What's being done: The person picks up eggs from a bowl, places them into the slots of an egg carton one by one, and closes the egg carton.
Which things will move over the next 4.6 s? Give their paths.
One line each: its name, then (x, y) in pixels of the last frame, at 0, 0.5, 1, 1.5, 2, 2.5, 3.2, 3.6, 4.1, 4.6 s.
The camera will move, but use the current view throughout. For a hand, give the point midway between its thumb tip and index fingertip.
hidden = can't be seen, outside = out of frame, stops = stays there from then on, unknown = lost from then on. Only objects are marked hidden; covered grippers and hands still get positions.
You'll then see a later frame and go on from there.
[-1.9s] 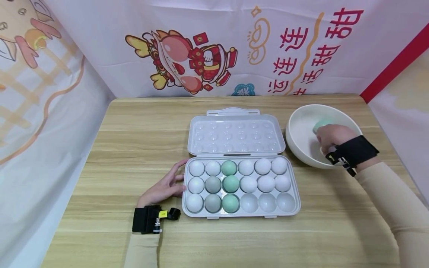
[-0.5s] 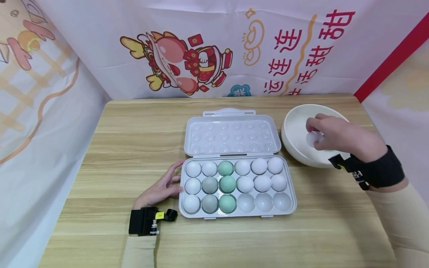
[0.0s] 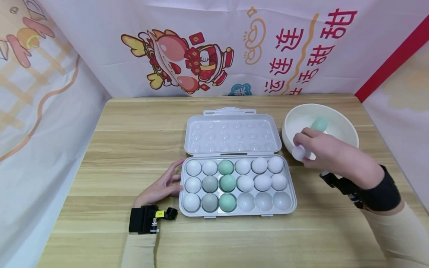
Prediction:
white egg: (300, 153) (284, 165) (261, 194) (245, 203) (245, 203) (246, 202) stops
right hand: (296, 153) (280, 167) (260, 193) (245, 202) (245, 200) (245, 198) (281, 172) (310, 148) (323, 145) unknown

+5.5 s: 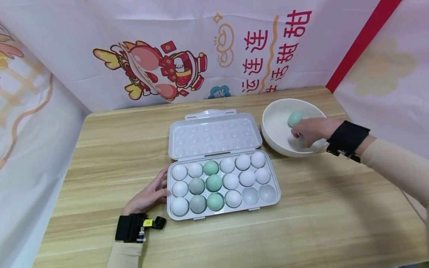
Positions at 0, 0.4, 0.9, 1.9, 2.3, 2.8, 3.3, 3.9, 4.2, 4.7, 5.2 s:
gray egg: (302, 138) (296, 135) (278, 156) (252, 196) stops
right hand: (297, 142) (292, 139) (274, 158) (250, 199) (248, 197) (249, 196) (256, 181) (270, 150) (278, 139) (287, 125) (290, 123)

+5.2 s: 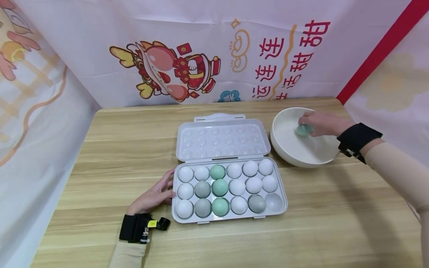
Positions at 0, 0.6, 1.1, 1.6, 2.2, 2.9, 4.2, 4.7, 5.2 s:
mint green egg: (304, 130) (305, 131) (307, 129) (304, 127) (293, 143) (273, 199) stops
right hand: (301, 132) (301, 132) (302, 132) (300, 132) (289, 147) (276, 196) (266, 206) (269, 203) (273, 208)

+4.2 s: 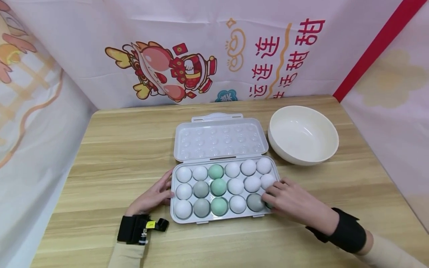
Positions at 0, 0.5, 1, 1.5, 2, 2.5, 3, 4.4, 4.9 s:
left hand: (174, 179) (175, 178) (176, 174) (173, 173) (168, 165) (166, 143) (170, 132) (169, 118) (162, 127)
right hand: (265, 204) (268, 202) (272, 206) (273, 208) (274, 207) (272, 205) (276, 198) (272, 197) (273, 197)

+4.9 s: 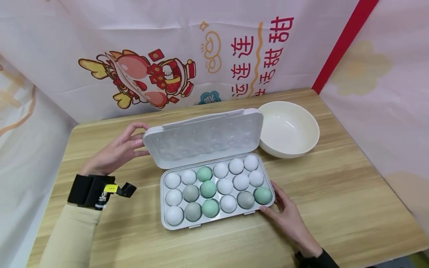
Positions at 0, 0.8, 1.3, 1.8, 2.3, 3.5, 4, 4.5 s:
white plastic egg carton lid: (204, 138) (216, 173) (216, 185) (217, 187) (216, 187) (215, 185) stops
left hand: (144, 135) (160, 186) (172, 213) (175, 215) (179, 220) (188, 216) stops
right hand: (261, 192) (261, 193) (261, 199) (261, 197) (261, 195) (244, 207) (243, 206) (242, 204)

